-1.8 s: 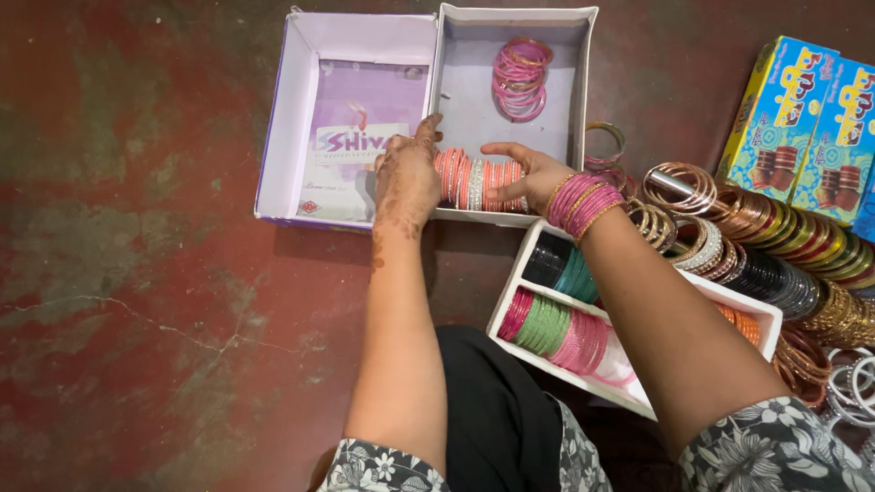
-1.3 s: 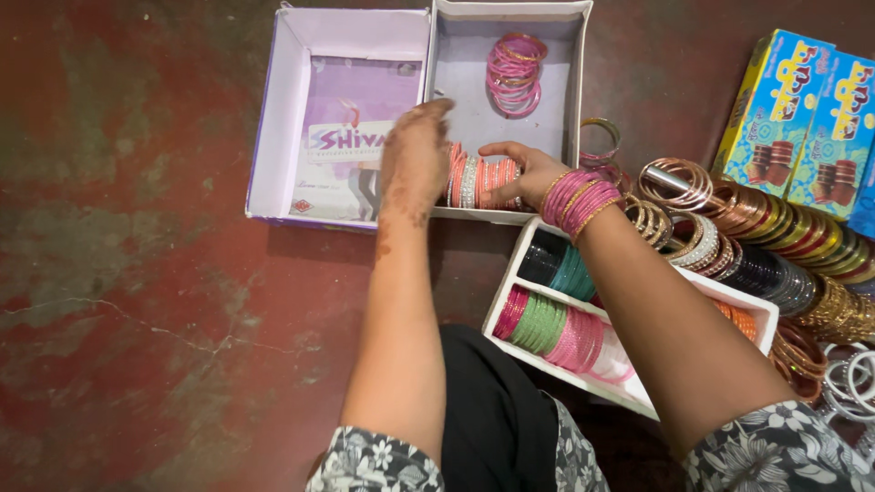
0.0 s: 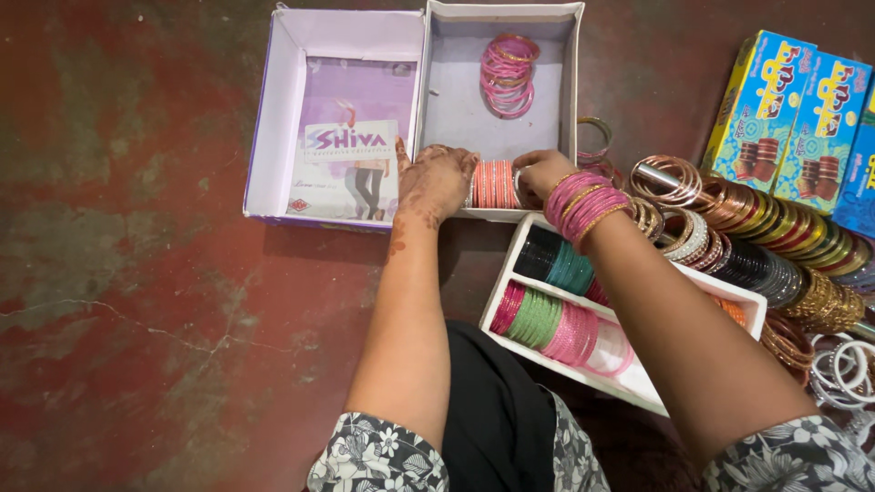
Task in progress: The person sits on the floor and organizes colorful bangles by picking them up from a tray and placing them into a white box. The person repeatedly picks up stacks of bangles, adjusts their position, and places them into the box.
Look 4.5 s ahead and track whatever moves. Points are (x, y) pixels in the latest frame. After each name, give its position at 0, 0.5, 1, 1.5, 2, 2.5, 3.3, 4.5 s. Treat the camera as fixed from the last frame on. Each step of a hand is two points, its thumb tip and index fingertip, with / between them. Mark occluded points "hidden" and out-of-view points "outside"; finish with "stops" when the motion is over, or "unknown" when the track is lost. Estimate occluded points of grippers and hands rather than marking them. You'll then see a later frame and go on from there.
left hand: (473, 155)/(469, 155) (477, 157)/(488, 143) (482, 150)/(481, 158) (486, 136)/(484, 141) (486, 137)/(482, 165) (503, 141)/(500, 141) (497, 144)/(494, 148) (501, 145)/(506, 145)
right hand: (524, 180)/(514, 169) (515, 155)/(515, 155) (510, 167)/(507, 168) (507, 157)/(509, 146) (510, 154)/(500, 148) (513, 136)/(513, 145) (523, 121)/(522, 163) (514, 127)/(521, 144)

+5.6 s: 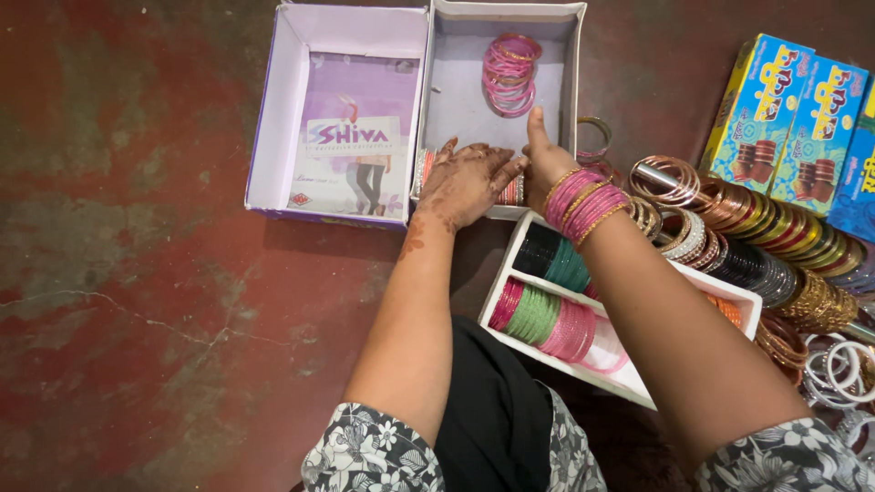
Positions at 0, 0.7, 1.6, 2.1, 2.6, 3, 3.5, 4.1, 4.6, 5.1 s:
coral and silver bangle stack: (481, 179) (481, 178) (501, 174) (500, 174) (499, 164) (500, 171) (501, 177) (473, 168) stops
pink and gold bangle stack: (510, 75) (510, 75) (502, 65) (501, 67) (500, 76) (502, 96) (508, 115) (477, 121) (464, 114) (450, 116)
left hand: (521, 164)/(509, 153) (523, 159)/(506, 150) (506, 117)/(483, 100) (488, 98)/(470, 79) (508, 114)/(492, 148) (515, 132)/(504, 129) (512, 137)/(501, 154) (444, 148)/(457, 103) (429, 141)/(434, 94) (426, 139)/(435, 90)
right hand: (541, 108)/(517, 153) (541, 104)/(518, 166) (517, 120)/(511, 15) (509, 108)/(478, 54) (503, 110)/(493, 44) (505, 123)/(500, 66) (511, 109)/(527, 81) (501, 77)/(478, 80) (518, 48)/(472, 69) (510, 45)/(458, 70)

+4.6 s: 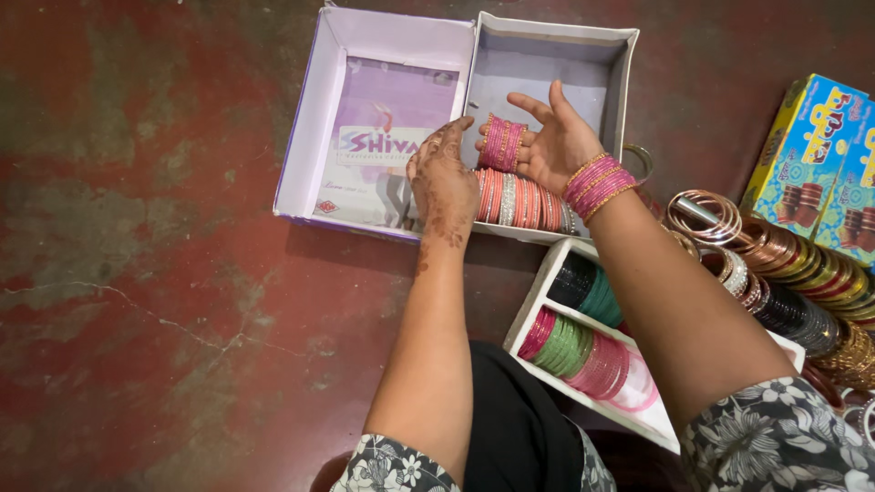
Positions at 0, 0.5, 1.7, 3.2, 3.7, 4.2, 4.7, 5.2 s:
coral and silver bangle stack: (514, 201) (514, 201) (514, 201) (514, 201) (514, 201) (514, 201) (511, 202) (532, 196)
pink and gold bangle stack: (502, 144) (487, 144) (483, 143) (484, 141) (488, 141) (472, 131) stops
left hand: (458, 164)/(467, 117) (455, 162)/(470, 115) (464, 162)/(474, 113) (470, 170)/(475, 110) (471, 165)/(485, 109) (493, 162)/(497, 123) (487, 167)/(497, 122) (512, 158)/(494, 126)
right hand: (559, 79)/(507, 95) (551, 76)/(493, 95) (499, 128)/(483, 122) (492, 119)/(490, 129) (503, 138)/(486, 131) (507, 149)/(488, 138) (488, 202)/(484, 161) (500, 196)/(516, 153)

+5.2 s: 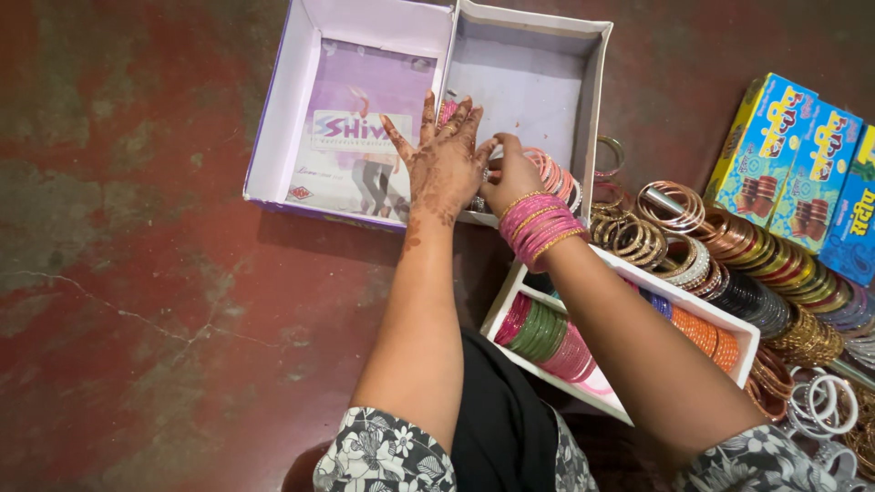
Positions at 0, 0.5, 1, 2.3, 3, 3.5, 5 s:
right hand: (481, 183)/(497, 140) (551, 140)/(555, 118) (511, 176)/(548, 147) (515, 176)/(527, 146) (527, 169)/(554, 123) (513, 171)/(543, 115) (533, 188)/(541, 151)

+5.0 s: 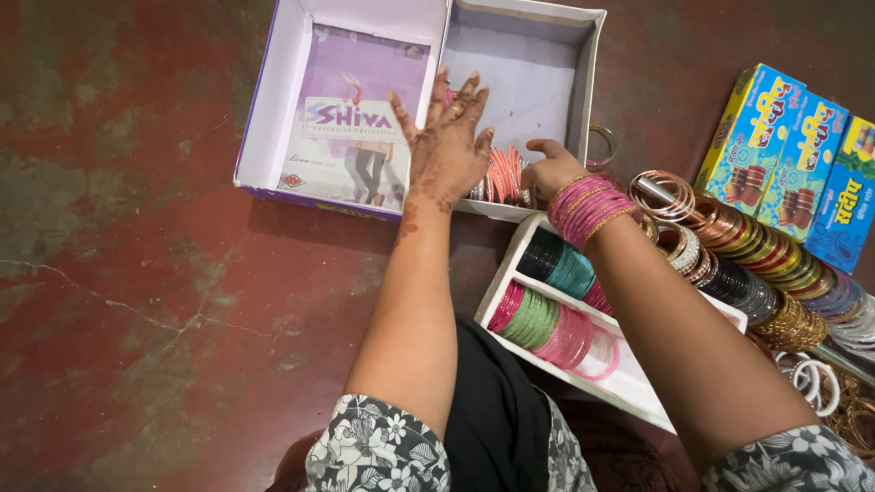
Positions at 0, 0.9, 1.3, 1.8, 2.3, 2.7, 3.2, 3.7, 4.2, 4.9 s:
coral and silver bangle stack: (498, 176) (482, 173) (480, 172) (482, 166) (483, 171) (474, 166) (465, 164) stops
pink and gold bangle stack: (450, 100) (465, 110) (465, 110) (465, 110) (465, 110) (465, 110) (465, 110) (450, 90) (456, 103) (475, 105)
left hand: (488, 136)/(483, 94) (539, 136)/(517, 159) (549, 145)/(507, 162) (542, 137)/(529, 143) (539, 123)/(511, 131) (538, 146)/(521, 148) (531, 169)/(525, 150) (534, 171)/(519, 153) (531, 174)/(518, 161) (534, 170)/(521, 153)
right hand: (524, 182)/(531, 146) (522, 204)/(525, 154) (515, 204)/(532, 153) (500, 200)/(524, 153) (509, 199)/(533, 148) (513, 201)/(522, 154) (535, 147)/(532, 123) (449, 123)/(456, 56) (476, 113)/(467, 93) (493, 121)/(487, 87)

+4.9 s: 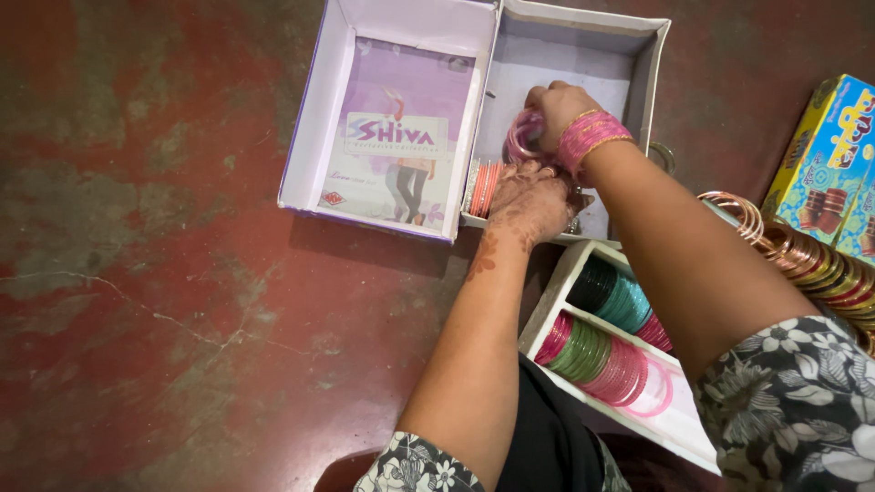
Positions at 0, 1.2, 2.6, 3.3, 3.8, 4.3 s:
pink and gold bangle stack: (528, 138) (625, 151) (600, 216) (607, 217) (607, 217) (590, 210)
left hand: (586, 203)/(571, 182) (579, 203)/(566, 184) (584, 194)/(579, 175) (593, 188)/(582, 175) (614, 189)/(645, 140) (629, 240)/(687, 209)
right hand: (540, 144)/(534, 107) (618, 111)/(631, 96) (612, 210)/(603, 186) (647, 188)/(634, 176) (648, 202)/(632, 197) (658, 251)/(648, 244)

